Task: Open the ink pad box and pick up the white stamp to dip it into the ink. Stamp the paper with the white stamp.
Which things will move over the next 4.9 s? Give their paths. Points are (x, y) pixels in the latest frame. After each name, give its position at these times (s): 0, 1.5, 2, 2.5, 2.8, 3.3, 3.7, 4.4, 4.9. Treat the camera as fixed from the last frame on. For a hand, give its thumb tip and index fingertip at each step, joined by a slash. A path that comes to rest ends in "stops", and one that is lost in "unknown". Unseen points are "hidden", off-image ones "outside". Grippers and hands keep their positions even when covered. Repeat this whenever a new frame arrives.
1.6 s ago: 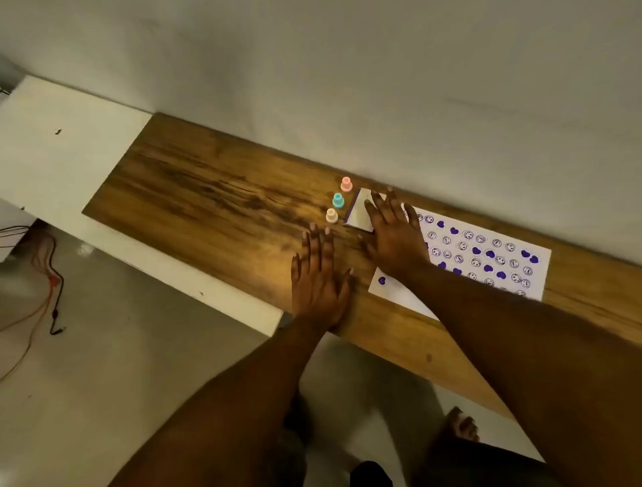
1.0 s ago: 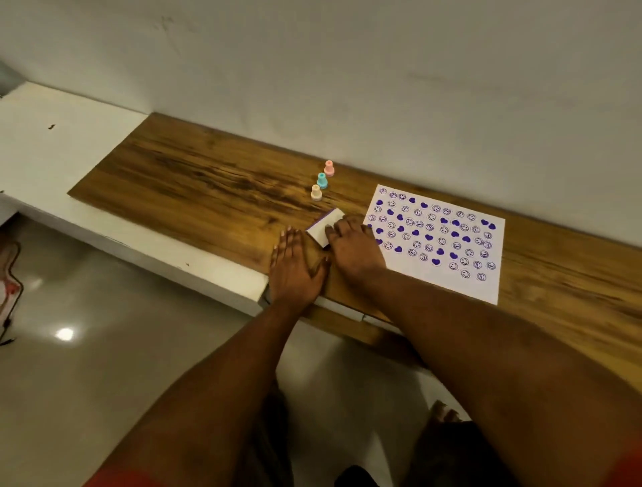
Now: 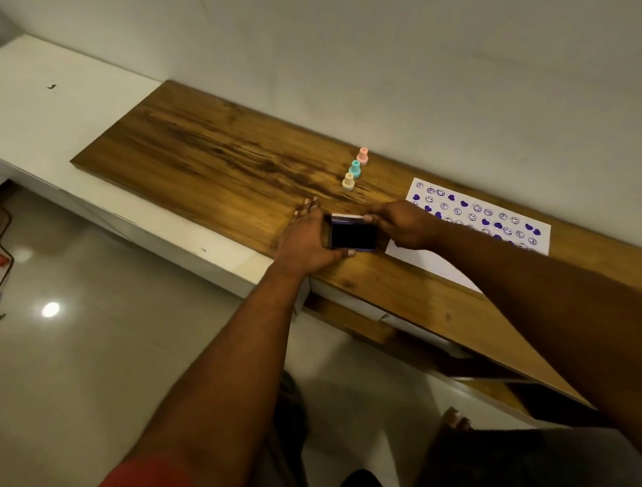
purple ink pad box with white lid: (352, 232) (341, 218) (341, 218) (341, 218) (341, 218) (337, 233) (343, 231) (352, 227) (352, 227)
white stamp: (348, 181) (334, 183) (299, 206) (316, 202) (350, 224) (349, 233) (350, 234) (421, 248) (414, 246)
left hand: (354, 250)/(323, 208) (321, 207)/(307, 196) (300, 220)/(294, 205) (309, 227)/(304, 213) (318, 233)/(312, 220) (343, 251)/(334, 213) (343, 249)/(333, 214) (415, 259)/(404, 225) (416, 262)/(404, 231)
right hand: (367, 218)/(361, 222) (329, 181)/(335, 179) (297, 202)/(305, 204) (314, 201)/(318, 197) (350, 224)/(351, 216) (353, 239)/(351, 222) (357, 239)/(353, 224) (422, 252)/(422, 243) (419, 244)/(418, 233)

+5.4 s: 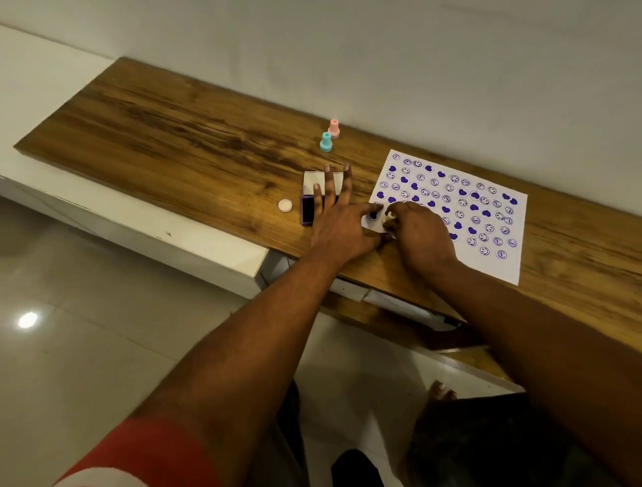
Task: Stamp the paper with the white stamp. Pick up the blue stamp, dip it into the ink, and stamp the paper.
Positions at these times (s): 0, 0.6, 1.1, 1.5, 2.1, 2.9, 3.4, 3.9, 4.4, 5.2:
white stamp: (388, 217) (438, 195) (418, 189) (325, 174) (285, 198) (283, 195) (274, 190) (269, 185) stops
blue stamp: (326, 142) (326, 142) (326, 142) (326, 142) (326, 142) (326, 142) (326, 142) (311, 150) (287, 204) (285, 214)
left hand: (393, 233)/(378, 202) (391, 234)/(376, 202) (376, 207)/(360, 176) (304, 215)/(283, 190) (290, 209)/(279, 195) (280, 205)/(275, 194) (278, 192)/(265, 184) (272, 189)/(252, 180) (262, 204)/(245, 186) (280, 227)/(281, 214)
right hand: (391, 223)/(392, 209) (438, 189)/(431, 198) (417, 183)/(413, 188) (321, 174)/(327, 164) (287, 195)/(287, 189) (283, 199)/(287, 193) (323, 150)/(339, 132) (303, 155)/(315, 150) (280, 206)/(285, 197) (282, 217)/(282, 211)

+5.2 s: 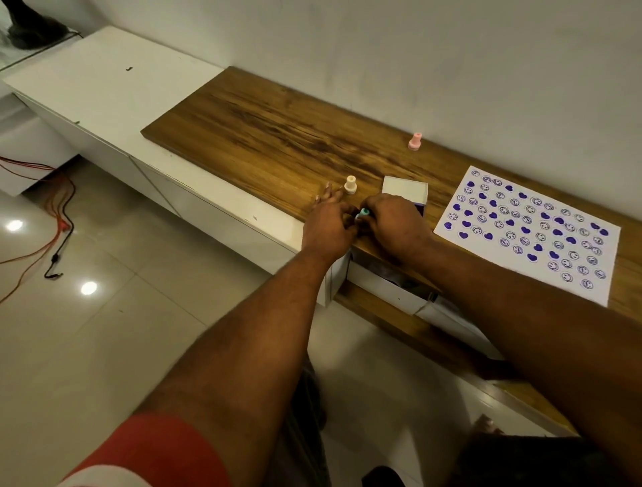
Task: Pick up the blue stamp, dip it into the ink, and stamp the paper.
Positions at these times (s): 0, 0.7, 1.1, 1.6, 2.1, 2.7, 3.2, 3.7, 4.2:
blue stamp: (362, 214) (392, 208) (416, 205) (425, 152) (425, 171) (410, 210) (411, 210) (512, 230) (492, 240)
left hand: (358, 224)/(359, 213) (367, 231)/(354, 210) (405, 220)/(394, 178) (402, 226)/(393, 192) (406, 232)/(393, 195) (408, 232)/(394, 194) (409, 232)/(396, 194) (458, 237)/(448, 191) (479, 251)/(472, 218)
right hand: (362, 215)/(361, 210) (396, 208)/(393, 195) (422, 207)/(420, 198) (426, 154)/(427, 145) (425, 170)/(424, 163) (416, 211)/(416, 200) (415, 213)/(414, 199) (509, 232)/(511, 225) (491, 244)/(491, 235)

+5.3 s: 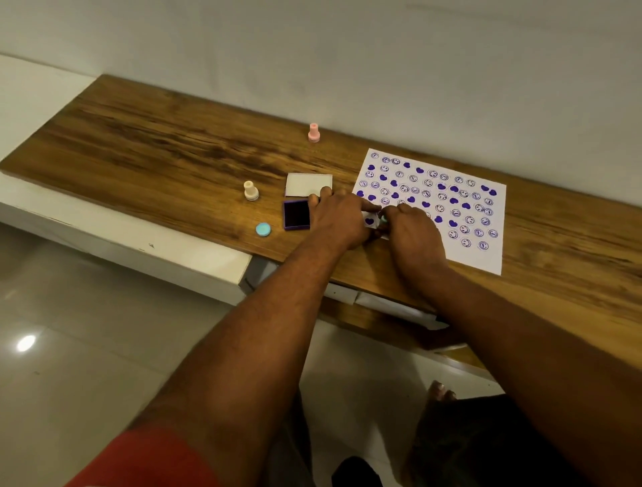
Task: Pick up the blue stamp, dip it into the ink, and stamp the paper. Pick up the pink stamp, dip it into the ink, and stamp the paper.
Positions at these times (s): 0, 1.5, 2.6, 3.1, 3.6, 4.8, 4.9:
blue stamp: (383, 217) (350, 196) (255, 213) (261, 211) stops
pink stamp: (314, 132) (314, 132) (314, 132) (313, 131) (319, 138) (288, 222) (291, 220)
left hand: (380, 227)/(371, 205) (278, 225)/(260, 213) (250, 229)/(248, 224) (242, 218)/(239, 211) (243, 205)/(236, 197) (268, 236)/(260, 223) (271, 233)/(264, 223)
right hand: (390, 224)/(389, 212) (352, 189)/(352, 185) (254, 211)/(258, 207) (295, 153)/(304, 139) (314, 137)/(317, 134) (273, 225)/(279, 221) (277, 222)/(286, 218)

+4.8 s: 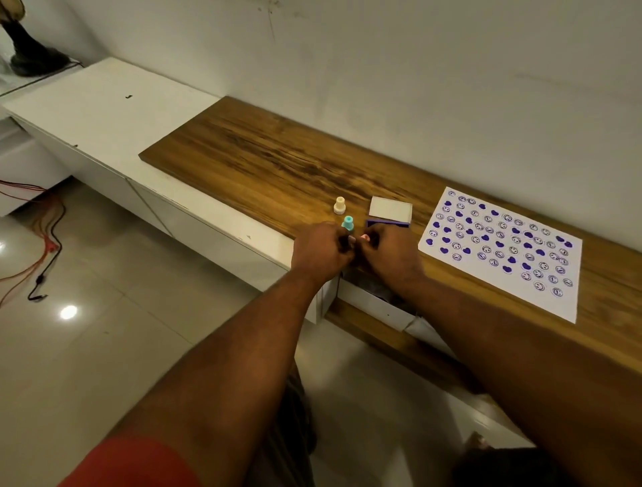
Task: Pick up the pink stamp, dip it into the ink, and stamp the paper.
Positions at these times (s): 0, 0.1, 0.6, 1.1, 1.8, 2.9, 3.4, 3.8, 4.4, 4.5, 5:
pink stamp: (364, 238) (367, 237) (359, 241) (366, 242) (404, 231) (393, 228) (402, 217) (496, 257) (481, 256) (483, 247) (470, 257)
left hand: (354, 245)/(347, 234) (357, 244)/(350, 234) (356, 251)/(351, 241) (361, 247)/(348, 233) (394, 238)/(383, 203) (391, 244)/(377, 216) (393, 246)/(379, 216) (461, 257)/(448, 222) (468, 266)/(461, 234) stops
right hand: (361, 237)/(365, 235) (365, 234)/(370, 233) (359, 242)/(360, 238) (373, 244)/(367, 233) (408, 229)/(408, 224) (396, 228)/(398, 223) (407, 217)/(406, 214) (498, 257)/(497, 255) (482, 257)/(482, 251) (485, 246)/(484, 240) (476, 257)/(477, 252)

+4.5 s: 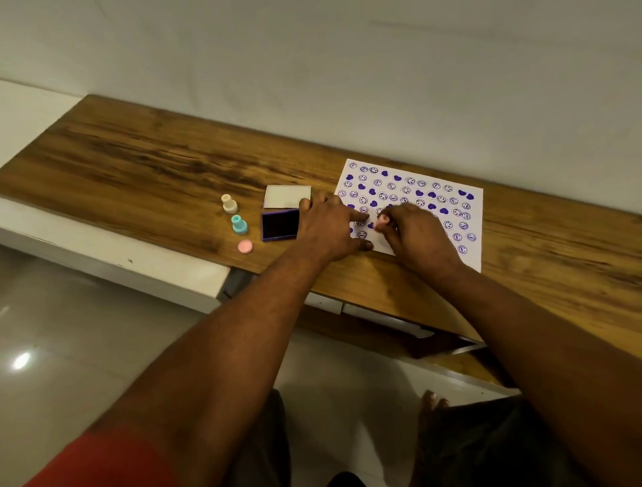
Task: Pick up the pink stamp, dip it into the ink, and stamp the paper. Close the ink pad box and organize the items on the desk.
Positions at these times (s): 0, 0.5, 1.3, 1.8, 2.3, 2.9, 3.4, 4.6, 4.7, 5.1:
pink stamp: (383, 220) (375, 231) (413, 182) (399, 187) (362, 170) (245, 224) (243, 239) (241, 238) (241, 237) (245, 234)
left hand: (372, 243)/(362, 211) (373, 240)/(361, 212) (373, 243)/(362, 210) (372, 242)/(360, 209) (301, 204)/(288, 190) (251, 245)/(232, 240) (253, 244)/(236, 232) (247, 237)/(236, 228) stops
right hand: (379, 221)/(381, 213) (377, 232)/(380, 226) (410, 184)/(408, 185) (396, 183)/(395, 186) (358, 163)/(359, 167) (246, 228)/(242, 217) (242, 240)/(236, 229) (244, 242)/(228, 229) (246, 247)/(224, 235) (248, 230)/(235, 217)

